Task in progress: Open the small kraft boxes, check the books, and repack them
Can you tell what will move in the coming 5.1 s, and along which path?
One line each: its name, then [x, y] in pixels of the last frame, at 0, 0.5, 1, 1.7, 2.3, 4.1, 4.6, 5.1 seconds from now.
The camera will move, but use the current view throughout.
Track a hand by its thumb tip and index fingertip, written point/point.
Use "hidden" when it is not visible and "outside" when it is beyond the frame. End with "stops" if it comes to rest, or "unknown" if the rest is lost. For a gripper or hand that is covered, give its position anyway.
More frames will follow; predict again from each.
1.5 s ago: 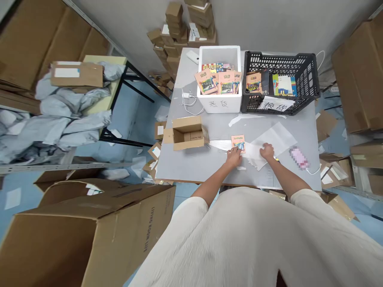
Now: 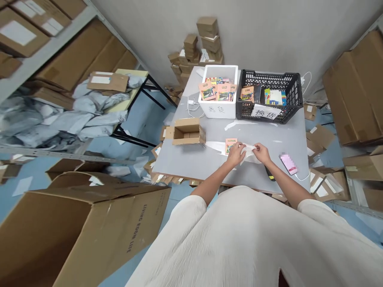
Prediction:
translucent plastic wrapping bag: [250, 153] [224, 144] [185, 135] [186, 136] [187, 133] stops
left hand: [245, 152]/[246, 147] [218, 144]/[222, 139] [183, 140]/[185, 138] [184, 142]/[189, 137] [199, 141]/[206, 139] [231, 159]/[233, 154] [224, 146]/[226, 150] [224, 157]/[224, 154]
right hand: [252, 149]/[251, 148] [222, 140]/[224, 140] [185, 142]/[183, 137] [192, 141]/[192, 139] [214, 142]/[214, 139] [236, 154]/[238, 152] [231, 150]/[230, 152] [231, 157]/[233, 155]

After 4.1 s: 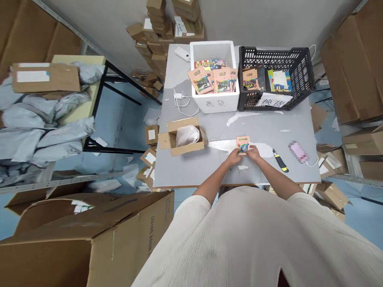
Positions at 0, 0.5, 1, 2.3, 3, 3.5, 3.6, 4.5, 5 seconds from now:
small peach picture book: [243, 144] [235, 147] [234, 148] [241, 149] [251, 140] [258, 108] [258, 101] [252, 80] [252, 80]
left hand: [242, 157]/[242, 150] [232, 145]/[235, 147] [234, 156]/[231, 151] [239, 155]/[235, 151] [247, 146]/[247, 143] [251, 122]/[248, 112] [252, 116]/[249, 106] [247, 112]/[248, 106] [224, 134]/[222, 127]
right hand: [246, 151]/[247, 147] [242, 148]/[240, 149] [241, 154]/[241, 151] [245, 154]/[245, 154] [255, 147]/[256, 146] [262, 115]/[262, 114] [262, 109]/[262, 108] [256, 102]/[256, 101] [235, 130]/[234, 128]

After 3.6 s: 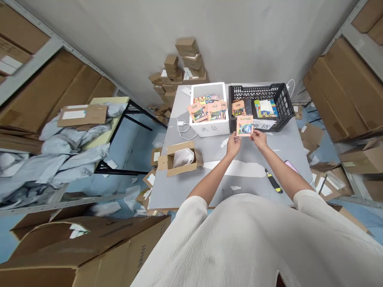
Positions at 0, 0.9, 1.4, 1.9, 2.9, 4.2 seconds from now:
small peach picture book: [245, 126] [238, 110] [238, 110] [238, 110] [238, 110] hidden
opened small kraft box: [181, 159] [181, 159] [181, 159] [184, 159] [188, 157] [109, 240]
left hand: [240, 139]/[237, 130] [235, 135]/[236, 130] [214, 156]/[213, 149] [168, 174]/[157, 170] [170, 169]/[170, 163] [103, 256]/[96, 247]
right hand: [248, 132]/[249, 131] [244, 127]/[244, 126] [225, 152]/[225, 150] [201, 163]/[202, 160] [193, 158]/[196, 160] [112, 237]/[117, 232]

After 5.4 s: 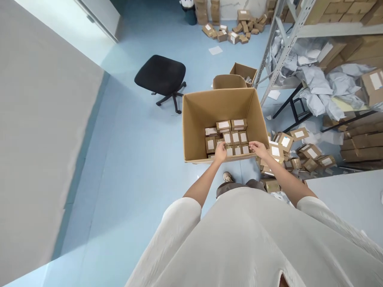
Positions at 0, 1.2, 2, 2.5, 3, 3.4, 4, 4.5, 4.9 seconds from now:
sealed kraft box with white label: [224, 126] [224, 126] [223, 130] [224, 131] [222, 134] [225, 136] [235, 136] [264, 133] [311, 164]
left hand: [224, 148]/[227, 142] [213, 137]/[215, 133] [219, 136]/[219, 130] [221, 140]/[221, 135] [218, 141]/[218, 135] [219, 139]/[218, 130] [221, 139]/[227, 124] [247, 131]/[261, 118] [299, 157]/[320, 151]
right hand: [249, 145]/[249, 144] [232, 134]/[230, 134] [225, 132]/[224, 128] [224, 131]/[224, 128] [225, 134]/[224, 131] [231, 137]/[228, 132] [241, 141]/[239, 134] [269, 147]/[273, 138] [314, 181]/[324, 176]

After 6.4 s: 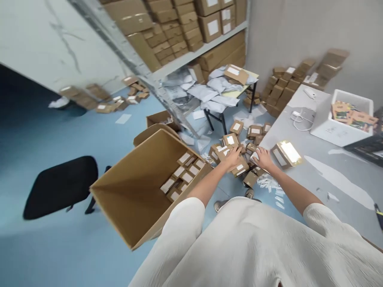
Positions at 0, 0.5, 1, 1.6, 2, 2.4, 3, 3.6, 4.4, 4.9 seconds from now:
sealed kraft box with white label: [184, 159] [184, 159] [184, 159] [184, 159] [184, 159] [182, 157] [185, 157] [186, 166] [173, 168] [176, 145]
left hand: [238, 158]/[242, 148] [184, 179]/[184, 171] [166, 187]/[165, 181] [172, 179]/[171, 176] [177, 177]/[177, 174] [181, 176]/[180, 172] [182, 175]/[181, 172] [182, 176]/[181, 173] [170, 176]/[166, 164] [168, 158]/[168, 141]
right hand: [253, 156]/[253, 152] [200, 170]/[198, 165] [178, 169]/[177, 166] [183, 165]/[181, 162] [185, 165]/[183, 161] [184, 165]/[179, 157] [185, 165]/[181, 155] [188, 170]/[180, 165] [179, 170]/[168, 163] [185, 152]/[176, 139]

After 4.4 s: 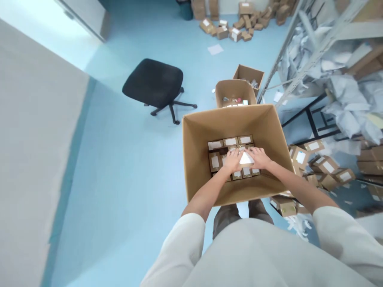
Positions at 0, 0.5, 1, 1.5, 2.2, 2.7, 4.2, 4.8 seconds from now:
sealed kraft box with white label: [246, 158] [282, 154] [363, 220] [381, 252] outside outside hidden hidden
left hand: [240, 167]/[244, 149] [267, 166]/[285, 148] [356, 223]/[377, 215] [366, 261]/[379, 256] [347, 221]/[359, 215] [259, 172]/[264, 160] [218, 164]/[216, 162] [218, 167]/[214, 164]
right hand: [250, 167]/[245, 149] [289, 175]/[293, 149] [367, 247]/outside [379, 272]/outside [368, 238]/[376, 227] [287, 178]/[286, 166] [231, 166]/[231, 165] [227, 169]/[227, 168]

